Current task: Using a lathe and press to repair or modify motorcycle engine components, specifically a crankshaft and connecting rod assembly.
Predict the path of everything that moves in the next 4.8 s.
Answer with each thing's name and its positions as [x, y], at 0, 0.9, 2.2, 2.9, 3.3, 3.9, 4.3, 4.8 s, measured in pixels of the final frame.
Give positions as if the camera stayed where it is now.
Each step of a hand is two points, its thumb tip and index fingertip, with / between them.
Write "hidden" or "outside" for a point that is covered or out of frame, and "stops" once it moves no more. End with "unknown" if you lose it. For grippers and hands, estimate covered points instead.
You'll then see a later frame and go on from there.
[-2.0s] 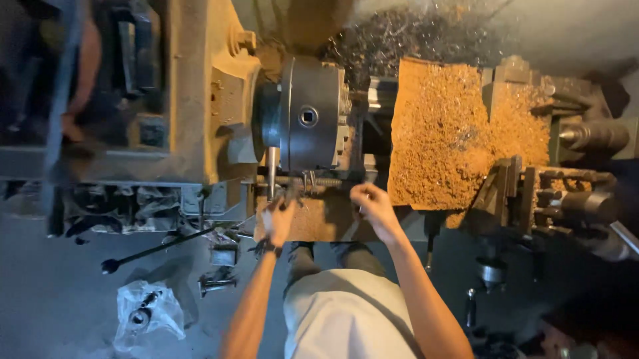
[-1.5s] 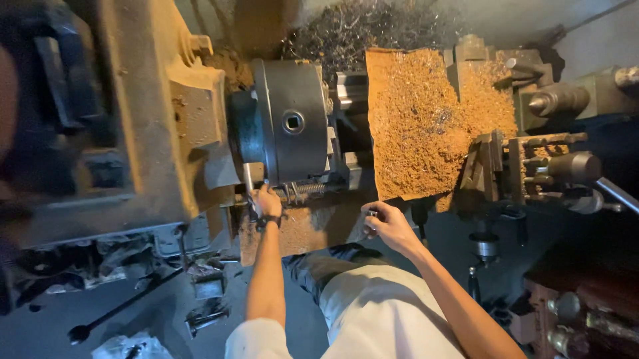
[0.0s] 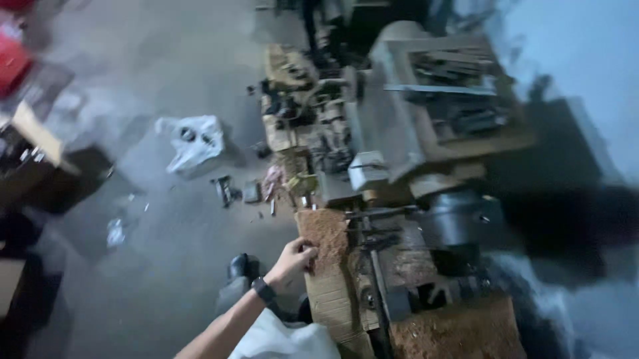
short steel crank pin: hidden [11, 128] outside outside outside outside outside outside
left hand: [316, 247]/[316, 249] [2, 134]/outside outside outside outside outside outside outside
right hand: [459, 111]/[471, 101] [26, 129]/[30, 128] outside outside outside outside outside outside

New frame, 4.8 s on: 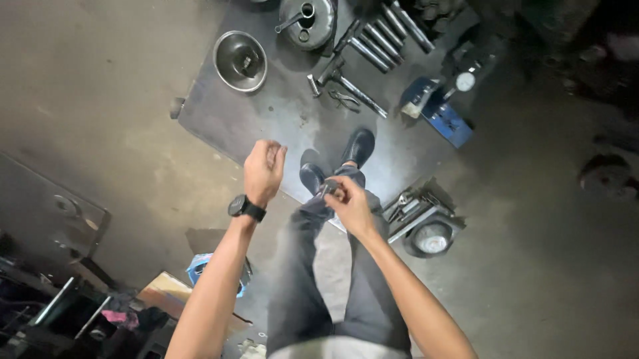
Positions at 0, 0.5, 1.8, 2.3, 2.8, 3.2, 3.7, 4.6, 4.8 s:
short steel crank pin: [329, 188] [349, 83] hidden hidden [296, 70] hidden hidden hidden hidden
steel connecting rod: [294, 18] hidden [258, 80] stops
left hand: [284, 148]/[276, 146] [311, 67]/[309, 69] [234, 78]/[232, 72] [273, 76]/[271, 67] [281, 62]/[281, 55] [267, 79]/[266, 69] outside unknown
right hand: [326, 197]/[327, 183] [354, 91]/[354, 88] [267, 89]/[258, 81] [335, 96]/[330, 86] [313, 92]/[301, 77] [331, 105]/[333, 99] [154, 63]/[159, 57] unknown

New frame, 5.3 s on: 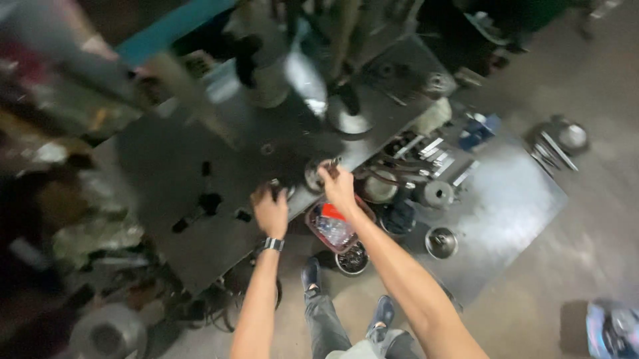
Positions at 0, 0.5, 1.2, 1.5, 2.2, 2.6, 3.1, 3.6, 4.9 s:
crankshaft half with disc and shaft: [277, 190] [342, 245] outside outside [559, 239] [488, 232] [458, 234] stops
crankshaft half with disc, pin hole and shaft: [321, 175] [449, 330] outside outside outside [516, 188] [479, 190] [482, 183] [442, 193]
left hand: [283, 189]/[267, 181] [338, 235]/[347, 239] outside outside [557, 240]/[554, 237] [496, 234]/[488, 231] [464, 233]/[457, 237] [493, 182]/[482, 182] [415, 208]/[408, 207]
right hand: [320, 169]/[320, 167] [471, 312]/[453, 310] outside outside outside [510, 187]/[511, 190] [473, 189]/[476, 191] [469, 175]/[472, 187] [448, 197]/[436, 193]

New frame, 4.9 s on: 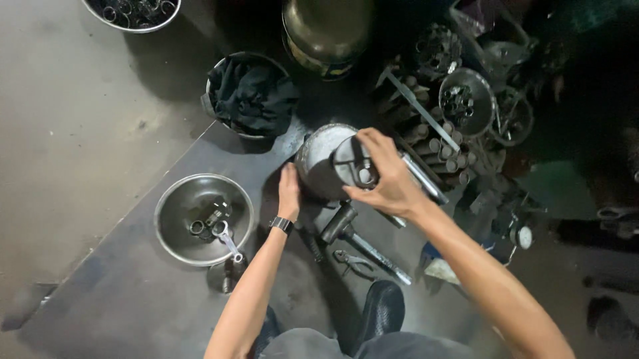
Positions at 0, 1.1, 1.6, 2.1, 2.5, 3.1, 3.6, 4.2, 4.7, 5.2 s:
short steel crank pin: [304, 226] [304, 226] [304, 226] [304, 226] [304, 226] [333, 230] [361, 234] [373, 234] [372, 244] [385, 231]
crankshaft half with disc, pin hole and shaft: [357, 165] [362, 178] [357, 171] [354, 170] [352, 173] [354, 176] [362, 172] [362, 172] [367, 172] [362, 162]
left hand: [287, 164]/[285, 160] [345, 205]/[350, 150] [353, 199]/[342, 137] [357, 198]/[337, 131] [355, 199]/[338, 136] [348, 201]/[337, 141] [346, 238]/[343, 216] [368, 243]/[365, 227] [367, 208]/[359, 146] [364, 195]/[351, 127]
right hand: [347, 190]/[358, 134] [351, 210]/[374, 147] [357, 205]/[355, 184] [360, 200]/[369, 156] [359, 201]/[370, 158] [302, 246]/[291, 227] [362, 246]/[360, 226] [385, 242]/[376, 220] [372, 256]/[368, 234] [382, 246]/[378, 224]

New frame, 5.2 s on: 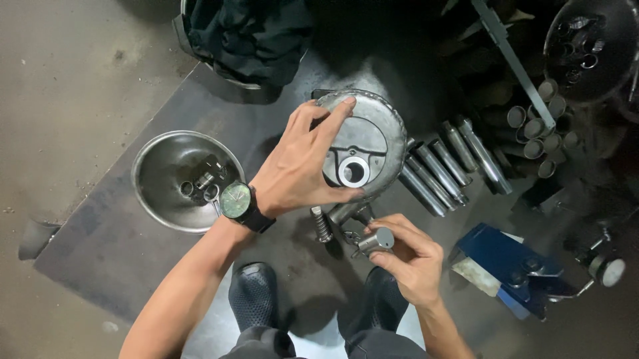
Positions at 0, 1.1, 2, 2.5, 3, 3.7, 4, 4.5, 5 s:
short steel crank pin: [376, 240] [377, 206] [354, 174] [353, 171] [351, 174] [352, 180] [353, 181] stops
crankshaft half with disc, pin hole and shaft: [354, 153] [347, 155] [351, 161] stops
left hand: [356, 193]/[345, 98] [346, 200]/[336, 117] [351, 209]/[351, 200] [352, 209]/[349, 198] [351, 208]/[345, 198] [349, 209]/[348, 199] [348, 210]/[349, 201] [351, 209]/[346, 200] [350, 209]/[351, 176]
right hand: [369, 257]/[371, 227] [371, 237]/[379, 205] [352, 229]/[363, 203] [351, 217]/[373, 206] [351, 224]/[374, 210] [372, 231]/[378, 225] [374, 233]/[379, 224] [372, 231]/[380, 222] [357, 223]/[380, 202]

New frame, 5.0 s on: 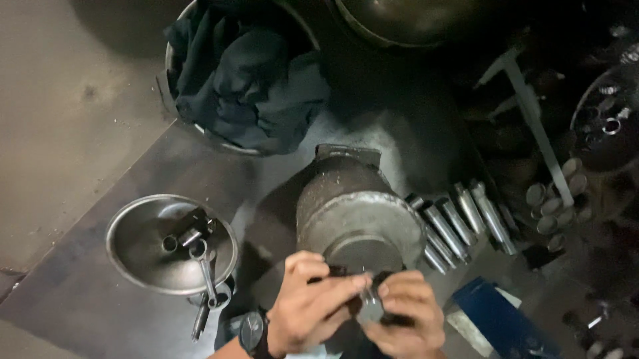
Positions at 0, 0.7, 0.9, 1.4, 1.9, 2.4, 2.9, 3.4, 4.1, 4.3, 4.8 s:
short steel crank pin: [370, 302] [368, 316] [371, 305] [368, 293] [363, 287] [369, 269] hidden hidden hidden [364, 281] [359, 290]
crankshaft half with disc, pin hole and shaft: [362, 259] [370, 298] [372, 291] [366, 278] [356, 271] [360, 252] [345, 265] [349, 261] [350, 267] [361, 264] [361, 271]
steel hammer with metal handle: hidden [366, 279] [364, 260] outside outside [469, 348] [408, 312] [397, 282] [405, 319] [409, 330] [384, 297]
left hand: [355, 302]/[360, 277] [369, 320]/[370, 316] [368, 312]/[366, 305] [365, 300]/[363, 289] [366, 297]/[369, 279] [364, 283]/[369, 267] [357, 286]/[367, 270] [355, 290]/[366, 278] [363, 283]/[370, 274] [363, 293]/[364, 278] [349, 297]/[370, 279]
right hand: [361, 313]/[390, 298] [381, 290]/[390, 273] [378, 284]/[385, 269] outside outside outside [409, 350]/[408, 341] [402, 306]/[409, 298] [427, 348]/[428, 341] [410, 347]/[419, 345] [381, 298]/[391, 286]

